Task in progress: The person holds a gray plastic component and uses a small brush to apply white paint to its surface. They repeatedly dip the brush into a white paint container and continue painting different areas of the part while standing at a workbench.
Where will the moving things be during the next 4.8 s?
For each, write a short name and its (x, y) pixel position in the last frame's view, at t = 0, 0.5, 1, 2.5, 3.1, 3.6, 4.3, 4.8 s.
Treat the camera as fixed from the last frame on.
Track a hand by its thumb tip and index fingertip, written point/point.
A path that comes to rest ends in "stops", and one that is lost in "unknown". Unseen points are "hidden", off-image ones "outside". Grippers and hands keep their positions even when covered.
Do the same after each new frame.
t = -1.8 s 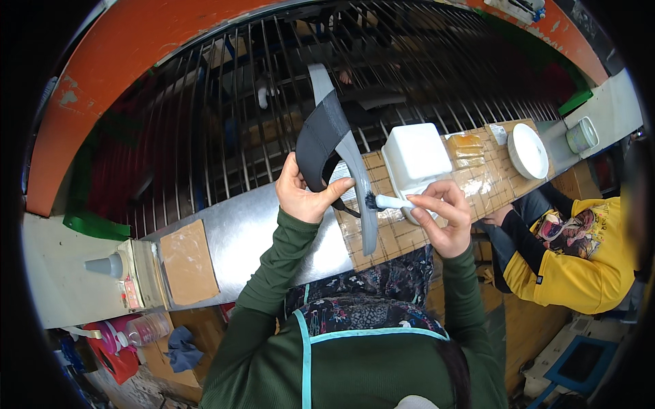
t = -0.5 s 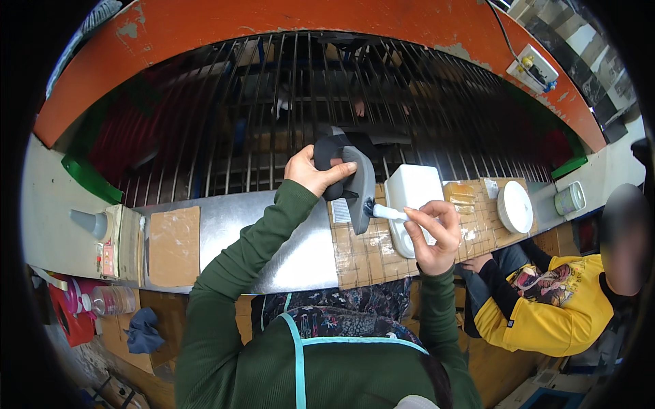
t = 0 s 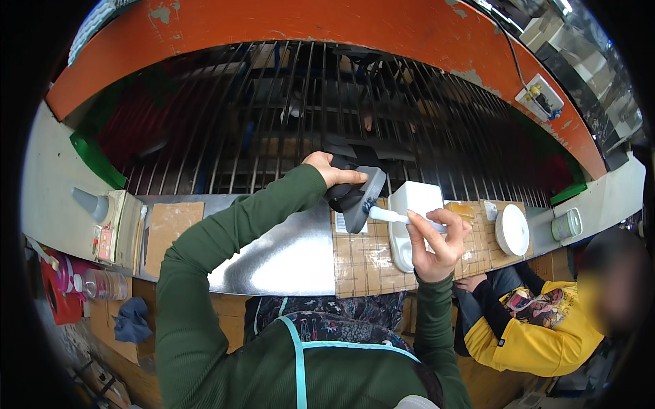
small white brush with dark bristles: (403, 218) (401, 216) (392, 220) (381, 183) (358, 216) (380, 242) (364, 242) (372, 241)
gray sandal with black strap: (360, 196) (352, 194) (346, 194) (361, 202) (329, 184) (260, 141) (229, 140) (234, 136)
left hand: (356, 177)/(340, 171) (362, 177)/(338, 171) (355, 177)/(334, 176) (311, 209)/(320, 193) (286, 209)/(293, 207) (237, 158)/(243, 160) (221, 144)/(229, 137) (224, 142)/(228, 139)
right hand: (407, 228)/(410, 213) (409, 226)/(406, 211) (402, 229)/(394, 215) (383, 200)/(390, 184) (368, 229)/(370, 213) (384, 245)/(377, 237) (365, 249)/(359, 242) (370, 247)/(364, 240)

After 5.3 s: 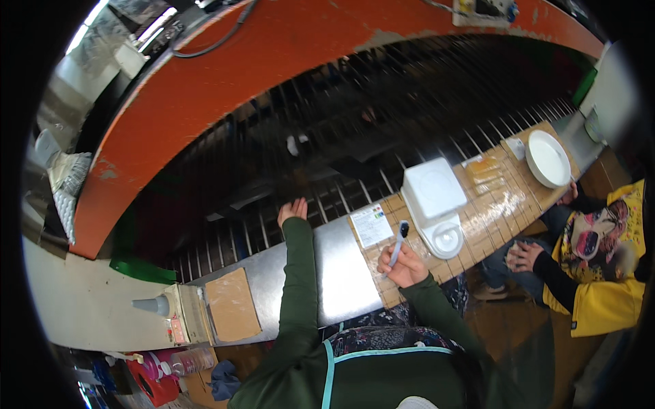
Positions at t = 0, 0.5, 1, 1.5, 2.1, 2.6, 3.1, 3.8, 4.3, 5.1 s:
small white brush with dark bristles: (397, 247) (473, 254) (469, 244) (472, 248) (463, 233) (431, 226) (439, 194) (453, 203) (448, 210) (437, 218)
gray sandal with black strap: (354, 169) (343, 166) (371, 230) (361, 234) (393, 253) (401, 252) (395, 250) (398, 250) (396, 251) (390, 249)
left hand: (282, 200)/(287, 201) (331, 193)/(327, 182) (392, 266)/(372, 233) (325, 242)/(352, 217) (360, 260)/(388, 237) (382, 283)/(402, 246) (384, 298)/(400, 268) (382, 298)/(399, 271) (380, 288)/(394, 255) (372, 268)/(380, 239)
right hand: (399, 254)/(390, 249) (471, 257)/(474, 252) (470, 249)/(470, 243) (475, 247)/(475, 246) (466, 244)/(470, 234) (433, 239)/(433, 225) (442, 205)/(441, 192) (457, 210)/(454, 197) (449, 216)/(450, 202) (443, 223)/(440, 211)

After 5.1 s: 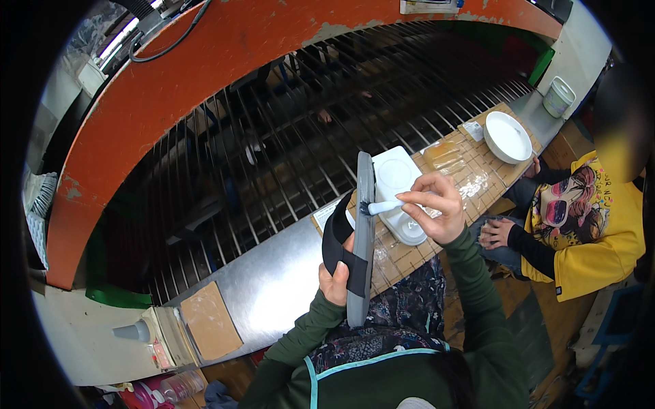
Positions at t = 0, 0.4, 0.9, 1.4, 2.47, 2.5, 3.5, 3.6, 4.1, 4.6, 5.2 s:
small white brush with dark bristles: (399, 203) (397, 208) (393, 217) (390, 228) (366, 256) (367, 259) (376, 224) (376, 226) (377, 237) (377, 246) (377, 235)
gray sandal with black strap: (356, 240) (356, 237) (355, 235) (350, 232) (324, 237) (323, 237) (336, 231) (335, 230) (334, 226) (329, 221) (333, 225)
left hand: (341, 263)/(345, 234) (340, 253)/(350, 229) (334, 246)/(346, 221) (325, 242)/(338, 210) (289, 243)/(313, 212) (288, 243)/(308, 209) (319, 243)/(326, 209) (319, 240)/(325, 209) (316, 237)/(324, 208) (310, 229)/(315, 200) (314, 232)/(325, 205)
right hand: (406, 208)/(401, 196) (400, 213)/(397, 200) (399, 220)/(395, 208) (399, 231)/(392, 219) (375, 255)/(370, 245) (372, 267)/(367, 257) (382, 231)/(381, 216) (382, 233)/(380, 219) (382, 245)/(379, 230) (381, 253)/(379, 240) (384, 241)/(381, 227)

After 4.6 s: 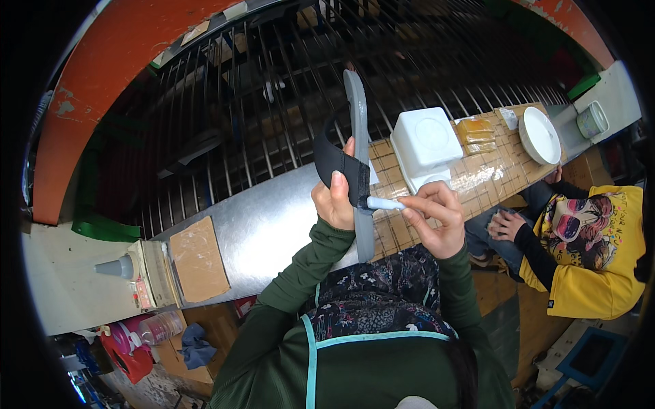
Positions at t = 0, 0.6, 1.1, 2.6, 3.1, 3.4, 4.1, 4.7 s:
small white brush with dark bristles: (400, 207) (405, 194) (403, 207) (457, 204) (436, 240) (427, 235) (417, 212) (421, 207)
gray sandal with black strap: (354, 168) (358, 173) (356, 170) (340, 193) (351, 176) (349, 175) (352, 173) (358, 173)
left hand: (332, 172)/(341, 142) (337, 176)/(352, 149) (335, 173)/(352, 148) (351, 212)/(324, 162) (379, 233)/(330, 142) (381, 244)/(331, 145) (380, 246)/(347, 149) (385, 248)/(353, 144)
right hand: (402, 214)/(403, 199) (409, 202)/(411, 186) (410, 211)/(408, 198) (457, 207)/(458, 203) (437, 246)/(437, 232) (431, 239)/(430, 228) (424, 221)/(425, 207) (427, 215)/(428, 198)

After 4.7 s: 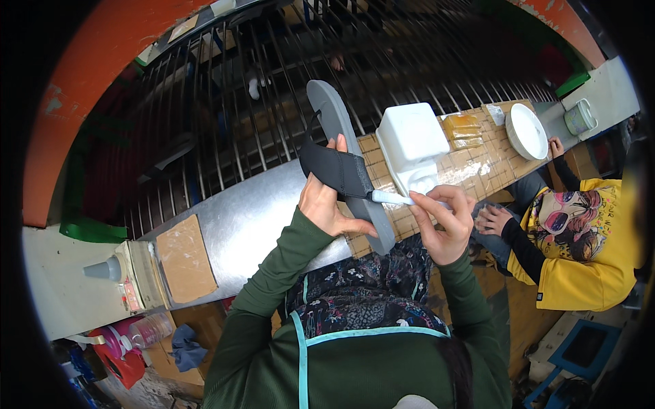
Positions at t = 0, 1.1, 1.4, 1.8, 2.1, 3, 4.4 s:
small white brush with dark bristles: (407, 200) (413, 209) (414, 206) (415, 198) (416, 186) (406, 158) (407, 176)
gray sandal with black strap: (344, 168) (340, 155) (341, 154) (347, 153) (353, 152) (366, 174) (386, 218)
left hand: (372, 243)/(338, 139) (365, 226)/(326, 116) (362, 215)/(321, 108) (363, 195)/(328, 107) (360, 172)/(329, 103) (330, 139)/(376, 162) (346, 161)/(404, 196)
right hand: (414, 208)/(415, 191) (417, 217)/(419, 201) (418, 216)/(420, 199) (419, 207)/(418, 191) (421, 194)/(419, 176) (416, 166)/(410, 147) (419, 178)/(412, 164)

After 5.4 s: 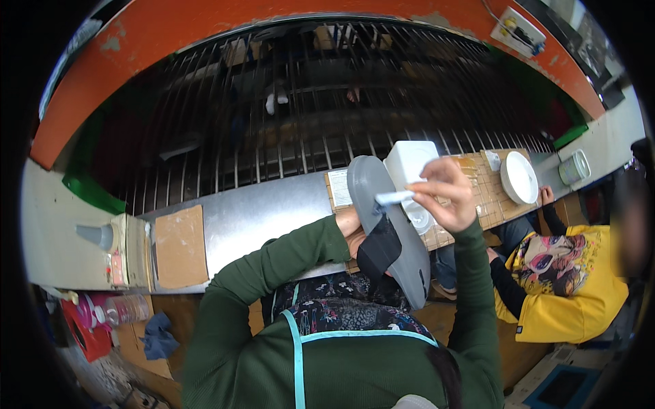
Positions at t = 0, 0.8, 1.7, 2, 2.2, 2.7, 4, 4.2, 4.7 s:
small white brush with dark bristles: (409, 194) (445, 255) (442, 227) (439, 233) (432, 238) (412, 225) (426, 196) (424, 199) (421, 205)
gray sandal with black strap: (387, 233) (355, 193) (338, 184) (343, 187) (361, 195) (382, 195) (382, 203) (381, 201) (380, 189)
left hand: (375, 190)/(397, 215) (294, 150)/(336, 156) (316, 178)/(315, 168) (323, 182)/(318, 180) (344, 194)/(340, 185) (374, 213)/(366, 191) (371, 231)/(364, 212) (370, 229)/(363, 209) (373, 215)/(364, 197)
right hand: (415, 195)/(411, 186) (427, 257)/(437, 221) (442, 229)/(445, 228) (442, 233)/(441, 234) (435, 237)/(430, 241) (414, 236)/(417, 221) (429, 206)/(434, 190) (429, 209)/(433, 193) (425, 215)/(428, 199)

